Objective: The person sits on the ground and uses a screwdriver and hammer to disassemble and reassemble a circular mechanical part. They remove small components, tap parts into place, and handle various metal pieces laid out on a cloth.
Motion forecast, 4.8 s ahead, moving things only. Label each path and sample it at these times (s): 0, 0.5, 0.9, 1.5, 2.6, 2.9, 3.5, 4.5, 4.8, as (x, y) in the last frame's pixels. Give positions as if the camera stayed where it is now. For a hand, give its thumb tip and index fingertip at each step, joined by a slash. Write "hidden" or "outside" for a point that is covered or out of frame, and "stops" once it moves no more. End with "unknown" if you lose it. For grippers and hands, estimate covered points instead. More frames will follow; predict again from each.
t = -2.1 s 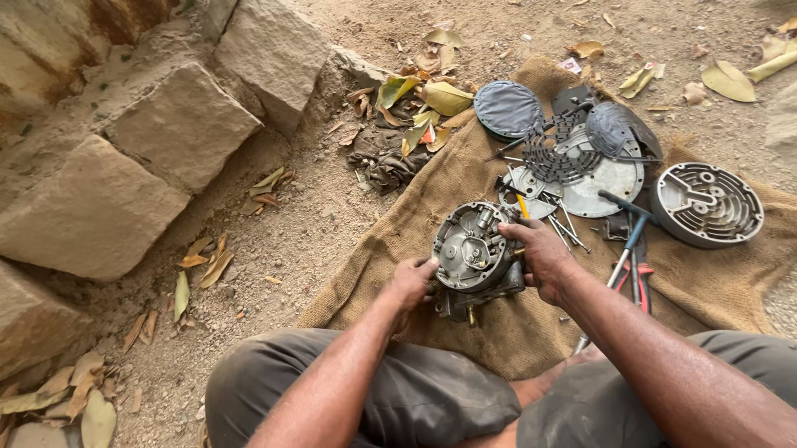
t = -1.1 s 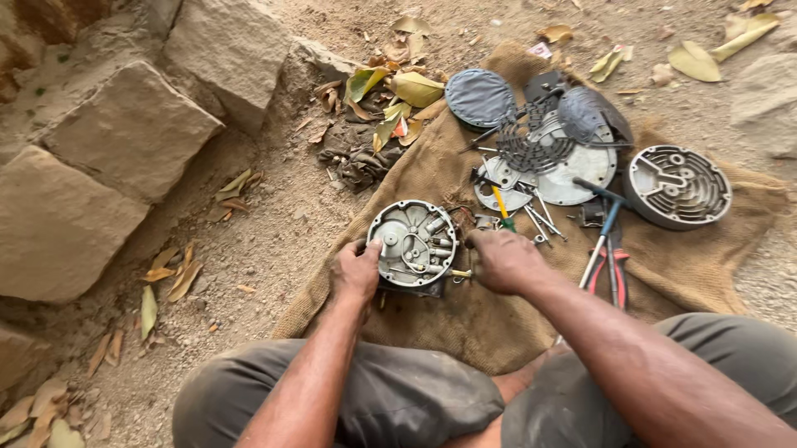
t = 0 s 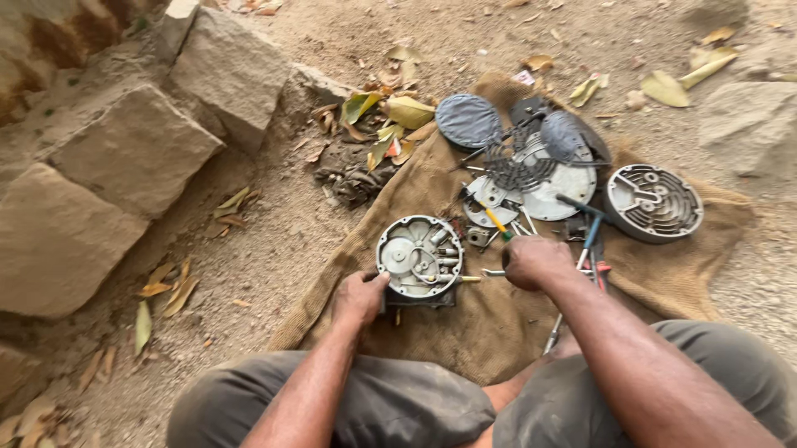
blue T-handle screwdriver: (588, 241) (586, 251) (579, 257) (577, 199) (424, 171) (419, 176) (402, 151) (399, 162) (400, 162)
left hand: (387, 272)/(375, 274) (387, 276)/(377, 276) (381, 268)/(372, 279) (384, 268)/(376, 269) (380, 267)/(369, 269) (381, 266)/(369, 268) (379, 267)/(366, 269) (380, 270)/(366, 272) (362, 223)/(340, 205)
right hand: (517, 260)/(513, 258) (586, 220)/(593, 218) (564, 237)/(601, 218) (584, 182)/(600, 154) (453, 141)/(450, 175) (450, 138)/(445, 177) (439, 112)/(427, 133) (420, 123)/(419, 153) (418, 124)/(415, 157)

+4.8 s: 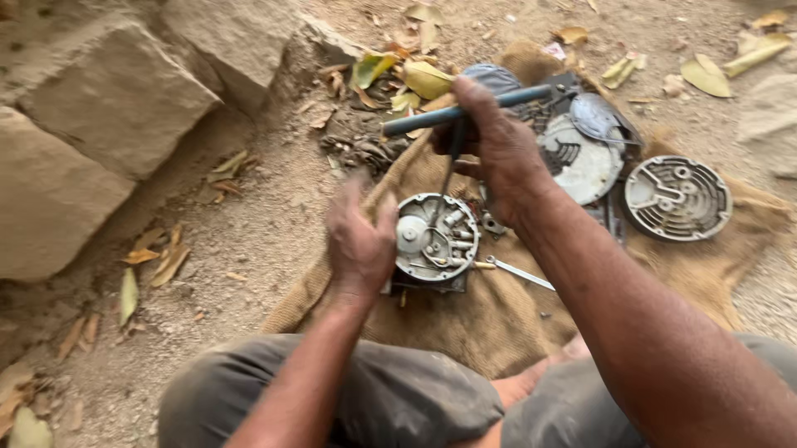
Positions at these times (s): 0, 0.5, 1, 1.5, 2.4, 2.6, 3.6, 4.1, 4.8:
blue T-handle screwdriver: (458, 131) (457, 146) (464, 151) (402, 108) (445, 210) (438, 211) (439, 114) (423, 125) (491, 134)
left hand: (386, 197)/(362, 174) (566, 77)/(521, 62) (462, 12)/(479, 37) outside/(405, 34) (520, 127)/(495, 49) (502, 106)/(483, 46) (392, 281)/(370, 211) (392, 285)/(403, 218) (392, 283)/(401, 216)
right hand: (469, 86)/(457, 126) (468, 99)/(454, 120) (476, 40)/(486, 19) (399, 98)/(438, 121) (406, 144)/(435, 146) (404, 132)/(440, 140) (412, 73)/(439, 100) (394, 112)/(430, 120) (489, 87)/(454, 78)

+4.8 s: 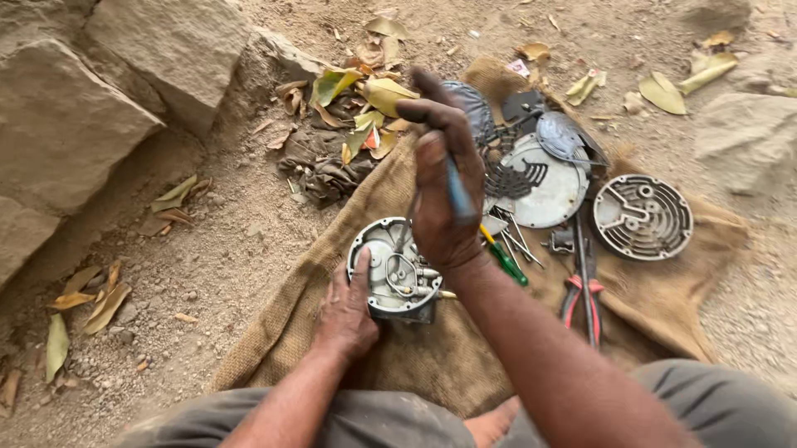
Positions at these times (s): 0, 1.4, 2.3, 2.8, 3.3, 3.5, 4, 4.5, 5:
round open metal housing with brass fittings: (395, 266) (398, 265) (392, 262) (387, 268) (399, 297) (404, 272) (392, 273) (417, 252) (417, 248)
blue T-handle screwdriver: (451, 187) (416, 207) (390, 241) (394, 234) (366, 328) (335, 220) (362, 245) (442, 163) (430, 155)
left hand: (358, 318)/(364, 247) (362, 317)/(363, 250) (358, 317)/(365, 250) (364, 314)/(366, 250) (373, 298)/(367, 260) (361, 308)/(365, 248) (369, 303)/(367, 247) (405, 294)/(385, 219) (423, 221)/(419, 222)
right hand: (446, 141)/(408, 122) (422, 135)/(419, 182) (395, 168)/(409, 178) (424, 168)/(442, 169) (304, 341)/(272, 316) (356, 228)/(337, 221) (383, 185)/(350, 201) (433, 131)/(422, 163) (432, 188)/(424, 198)

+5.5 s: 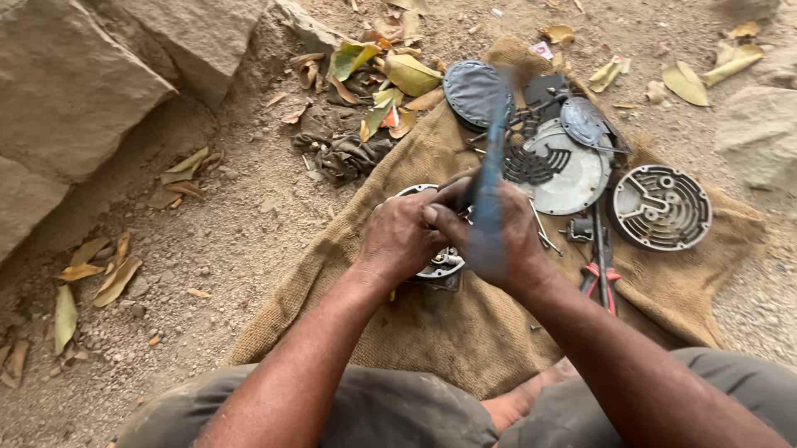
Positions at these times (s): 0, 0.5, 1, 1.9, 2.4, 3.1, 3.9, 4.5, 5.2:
round open metal housing with brass fittings: (436, 249) (432, 245) (432, 246) (436, 241) (433, 247) (435, 243) (434, 234) (429, 232) (420, 225)
blue T-handle screwdriver: (481, 184) (509, 170) (475, 169) (454, 153) (414, 185) (454, 172) (537, 120) (616, 90) (673, 123)
left hand: (461, 230)/(450, 208) (451, 229)/(447, 226) (454, 228)/(428, 218) (449, 220)/(442, 222) (443, 230)/(423, 219) (444, 228)/(440, 219) (429, 235)/(422, 219) (430, 251)/(418, 241) (487, 251)/(482, 238)
right hand: (431, 212)/(442, 199) (437, 212)/(442, 200) (438, 205)/(449, 195) (447, 201)/(457, 183) (425, 222)/(430, 198) (434, 209)/(437, 199) (496, 163)/(487, 158) (560, 144)/(550, 147) (611, 159)/(607, 155)

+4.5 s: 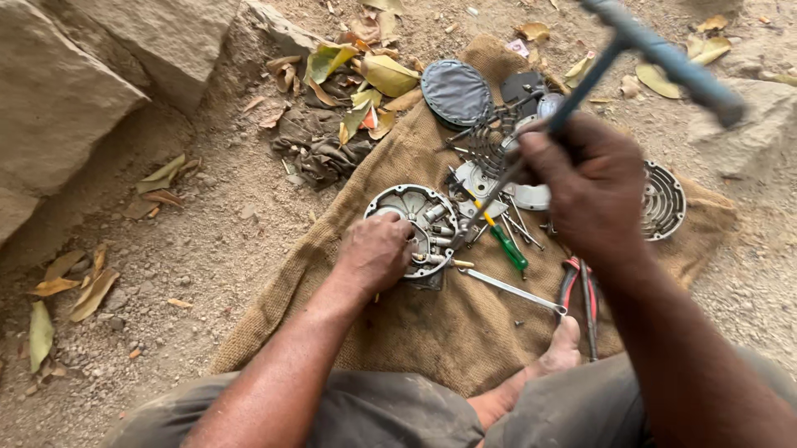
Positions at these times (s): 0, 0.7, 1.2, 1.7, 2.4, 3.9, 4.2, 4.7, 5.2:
round open metal housing with brass fittings: (413, 233) (403, 226) (415, 232) (408, 234) (410, 232) (438, 245) stops
blue T-handle screwdriver: (585, 85) (642, 116) (539, 121) (475, 123) (461, 127) (428, 141) (429, 93) (490, 128) (443, 110)
left hand: (415, 251)/(404, 242) (471, 249)/(466, 236) (405, 228)/(407, 199) (399, 230)/(408, 200) (391, 237)/(405, 199) (495, 89)/(440, 126) (397, 26)/(415, 46) (501, 118)/(502, 79) (448, 52)/(458, 85)
right hand: (534, 140)/(524, 144) (585, 153)/(580, 149) (484, 154)/(484, 147) (439, 156)/(445, 150) (429, 154)/(436, 147) (479, 192)/(476, 177) (480, 189)/(479, 178) (510, 154)/(509, 140) (492, 181)/(486, 170)

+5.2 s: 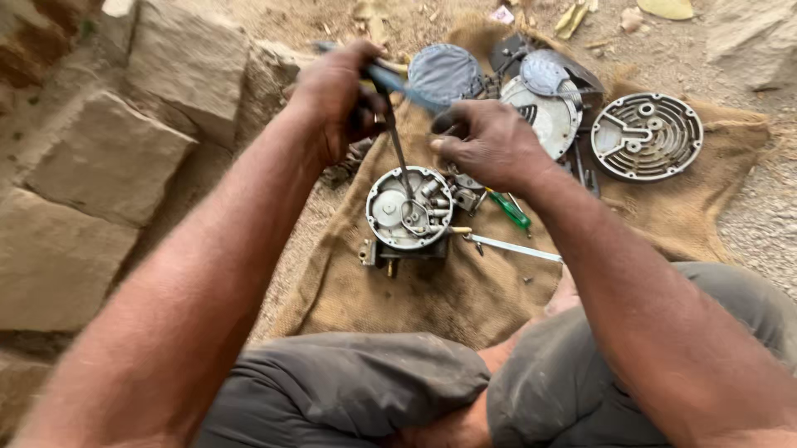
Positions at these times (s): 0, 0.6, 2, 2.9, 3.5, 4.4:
round open metal housing with brass fittings: (408, 212) (402, 222) (396, 221) (407, 218) stops
blue T-handle screwdriver: (385, 97) (437, 136) (400, 124) (322, 104) (352, 99) (384, 132)
left hand: (373, 50)/(390, 73) (436, 127)/(446, 89) (430, 274)/(373, 198) (441, 262)/(384, 196) (438, 261)/(382, 195) (445, 260)/(378, 187)
right hand: (440, 145)/(441, 138) (406, 195)/(416, 154) (412, 19)/(383, 58) (366, 76)/(338, 83) (286, 101)/(311, 89) (347, 120)/(353, 120)

